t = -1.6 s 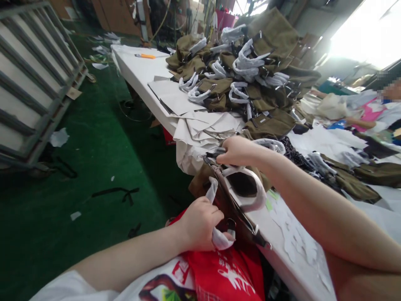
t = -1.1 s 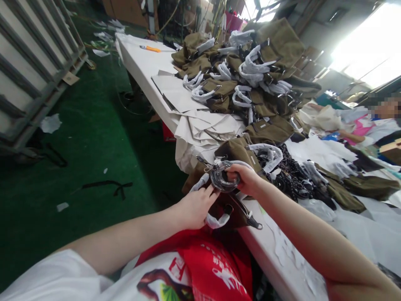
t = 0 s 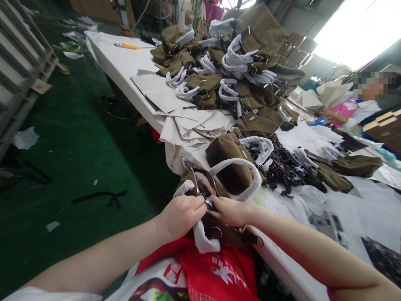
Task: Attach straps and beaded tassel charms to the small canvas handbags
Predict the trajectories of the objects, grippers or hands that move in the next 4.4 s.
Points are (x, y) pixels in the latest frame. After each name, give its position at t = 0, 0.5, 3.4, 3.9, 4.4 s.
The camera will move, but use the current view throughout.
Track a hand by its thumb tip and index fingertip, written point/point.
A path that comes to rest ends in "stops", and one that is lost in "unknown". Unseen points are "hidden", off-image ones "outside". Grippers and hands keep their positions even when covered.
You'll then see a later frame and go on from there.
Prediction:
olive canvas handbag: (213, 213) (210, 200) hidden hidden hidden
olive canvas handbag: (233, 163) (241, 159) hidden hidden hidden
left hand: (203, 211)/(199, 215) (212, 194)/(202, 197) (259, 133)/(256, 133) (258, 130)/(256, 127) (257, 104)/(263, 101)
right hand: (208, 213)/(209, 207) (261, 160)/(265, 164) unknown

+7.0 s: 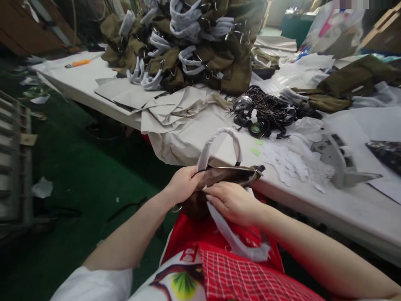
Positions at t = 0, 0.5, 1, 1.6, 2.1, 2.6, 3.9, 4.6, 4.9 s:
olive canvas handbag: (210, 188) (221, 197) (216, 190) (216, 184) (216, 186) (215, 185) (214, 189) (244, 187) (272, 195)
left hand: (207, 174)/(208, 179) (211, 173)/(212, 178) (215, 171)/(215, 170) (207, 171)/(212, 170) (205, 173)/(211, 171) (206, 171)/(211, 168) (213, 170)/(216, 172) (223, 184)/(228, 177) (250, 192)/(249, 199)
right hand: (206, 199)/(207, 202) (210, 198)/(212, 199) (223, 181)/(223, 182) (246, 164)/(240, 163) (260, 150)/(255, 148) (262, 142)/(262, 143) (204, 195)/(202, 193) (225, 179)/(226, 188) (259, 172)/(253, 166)

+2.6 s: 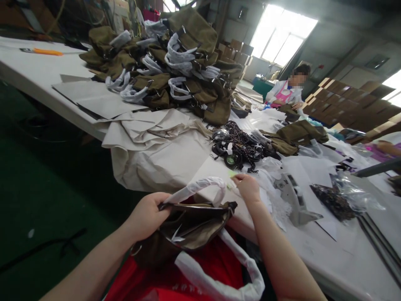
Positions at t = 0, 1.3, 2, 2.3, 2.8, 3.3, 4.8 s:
olive canvas handbag: (182, 230) (179, 237) (206, 235) (226, 250) (225, 238) (230, 240) (216, 237)
left hand: (175, 207)/(181, 203) (182, 209)/(185, 209) (191, 227)/(198, 216) (220, 243)/(218, 250) (274, 250)/(262, 254) (280, 244)/(272, 245) (255, 239)/(247, 244)
right hand: (236, 176)/(236, 176) (167, 240)/(164, 237) (195, 222)/(195, 233) (230, 217)/(226, 207) (275, 244)/(271, 239) (282, 240)/(277, 242) (258, 240)/(248, 239)

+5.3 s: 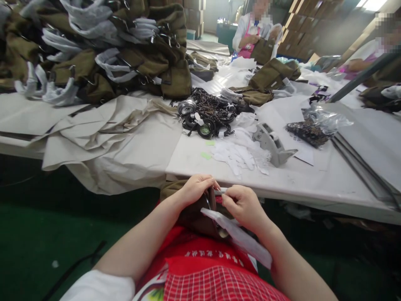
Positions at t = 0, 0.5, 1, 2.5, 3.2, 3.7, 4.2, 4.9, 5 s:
olive canvas handbag: (194, 213) (194, 212) (191, 210) (178, 181) (177, 192) (182, 184) (179, 192) stops
coiled black strap: hidden hidden hidden (205, 132) (192, 148) stops
left hand: (217, 180)/(219, 191) (217, 181)/(218, 191) (211, 179)/(217, 182) (195, 134)/(191, 143) (180, 164)/(185, 158) (178, 155)/(180, 155) (194, 167)/(196, 171) (195, 168)/(198, 174) (195, 167)/(197, 174)
right hand: (224, 196)/(231, 209) (220, 194)/(226, 204) (216, 186)/(216, 196) (198, 173)/(196, 182) (185, 166)/(188, 171) (193, 163)/(193, 161) (199, 169)/(197, 168) (200, 173)/(192, 171) (199, 172)/(192, 170)

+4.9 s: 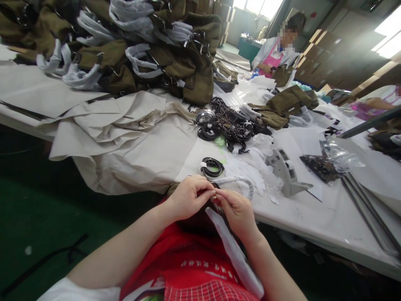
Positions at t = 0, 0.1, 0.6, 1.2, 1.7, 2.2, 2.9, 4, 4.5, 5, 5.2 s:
olive canvas handbag: (197, 217) (197, 216) (197, 213) (195, 205) (191, 216) (186, 211) (184, 202) (168, 199) stops
coiled black strap: (212, 167) (212, 167) (212, 167) (209, 167) (200, 199) hidden hidden hidden hidden hidden hidden
beaded tassel charm: hidden hidden hidden hidden hidden hidden (221, 124) (248, 204) (228, 222) (224, 225) (224, 229)
left hand: (215, 191)/(216, 198) (215, 190)/(216, 197) (215, 189)/(215, 196) (195, 222)/(211, 208) (182, 213)/(191, 213) (169, 223)/(175, 222) (166, 174)/(163, 184) (226, 207)/(228, 184) (238, 216)/(234, 218) (236, 216)/(234, 221) (238, 216)/(236, 221)
right hand: (219, 197)/(210, 193) (218, 196)/(211, 191) (215, 193)/(214, 194) (221, 172)/(212, 169) (209, 213)/(204, 219) (184, 214)/(184, 210) (219, 127)/(222, 120) (250, 188)/(242, 184) (247, 208)/(238, 204) (243, 210)/(237, 207) (238, 221)/(235, 218)

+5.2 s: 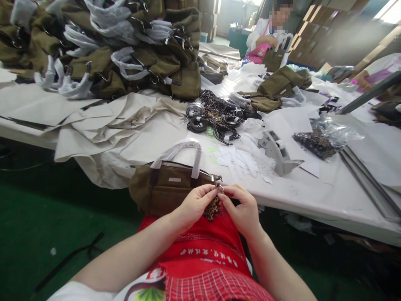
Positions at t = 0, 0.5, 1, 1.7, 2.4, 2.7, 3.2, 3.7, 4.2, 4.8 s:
olive canvas handbag: (166, 190) (166, 190) (166, 190) (168, 196) (166, 202) (165, 203) (167, 204) (171, 197) (174, 201) (176, 206)
beaded tassel charm: (213, 206) (219, 211) (216, 213) (205, 196) (200, 199) (200, 202) (198, 196) (187, 194) (187, 196) hidden
left hand: (221, 190)/(222, 197) (220, 199)/(222, 203) (208, 190)/(213, 188) (191, 177)/(185, 178) (200, 171)/(191, 176) (192, 187)/(188, 188) (187, 183)/(182, 186) (138, 168)/(121, 152) (137, 194)/(136, 186) (142, 205)/(145, 193)
right hand: (223, 195)/(220, 194) (224, 202)/(223, 208) (213, 193)/(213, 200) (197, 180)/(198, 185) (189, 187)/(188, 189) (191, 185)/(192, 190) (194, 183)/(192, 185) (201, 175)/(202, 166) (186, 180)/(190, 172) (193, 205)/(191, 199)

